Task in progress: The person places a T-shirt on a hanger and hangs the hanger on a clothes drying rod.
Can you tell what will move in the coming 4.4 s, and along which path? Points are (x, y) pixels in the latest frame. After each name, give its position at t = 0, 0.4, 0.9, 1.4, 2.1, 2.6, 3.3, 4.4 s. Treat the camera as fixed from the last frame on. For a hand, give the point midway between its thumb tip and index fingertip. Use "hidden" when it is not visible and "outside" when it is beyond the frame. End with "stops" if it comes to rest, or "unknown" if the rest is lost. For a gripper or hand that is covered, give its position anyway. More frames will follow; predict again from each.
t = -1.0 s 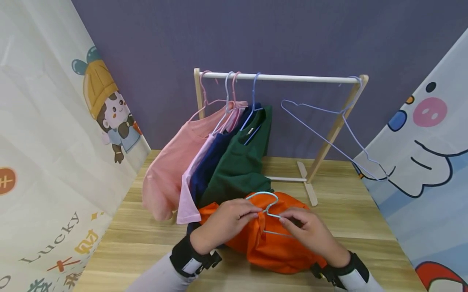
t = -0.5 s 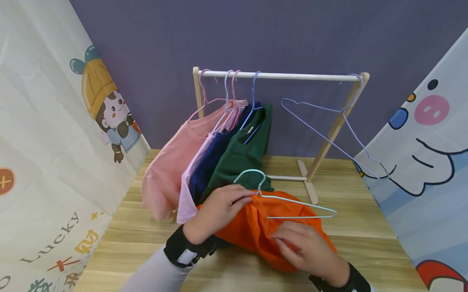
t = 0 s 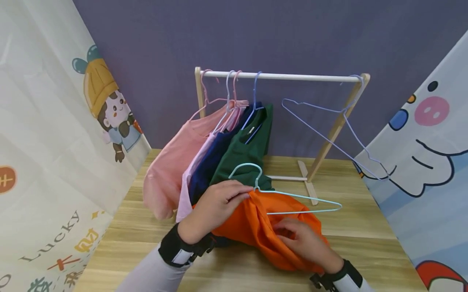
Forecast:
orange T-shirt: (269, 229) (270, 232) (271, 231) (265, 235) (280, 232) (288, 229) (281, 232) (275, 243)
mint green wire hanger: (261, 191) (262, 193) (262, 192) (254, 186) (250, 182) (253, 188) (260, 190) (272, 197)
left hand: (254, 194) (255, 195) (256, 195) (249, 190) (244, 188) (250, 195) (254, 196) (265, 205)
right hand: (276, 235) (265, 251) (256, 240) (274, 232) (323, 199) (342, 189) (320, 201) (283, 204)

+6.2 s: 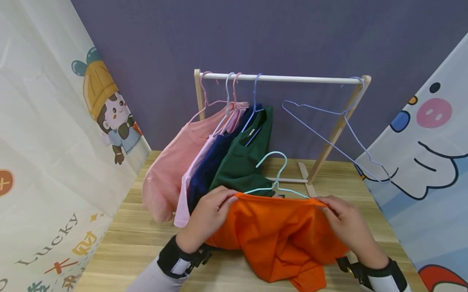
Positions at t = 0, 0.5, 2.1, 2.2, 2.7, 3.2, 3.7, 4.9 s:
orange T-shirt: (280, 235) (278, 241) (325, 202) (322, 205) (307, 223) (303, 204) (293, 174) (282, 178)
mint green wire hanger: (276, 188) (282, 199) (385, 160) (374, 162) (324, 171) (323, 139) (307, 91) (290, 108)
left hand: (241, 199) (248, 206) (232, 154) stops
right hand: (321, 205) (317, 217) (408, 205) unknown

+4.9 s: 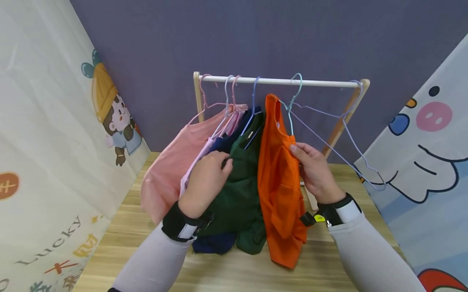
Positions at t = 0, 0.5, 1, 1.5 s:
orange T-shirt: (280, 180) (280, 184) (284, 186) (281, 193)
right hand: (294, 147) (295, 161) (304, 155) (298, 160)

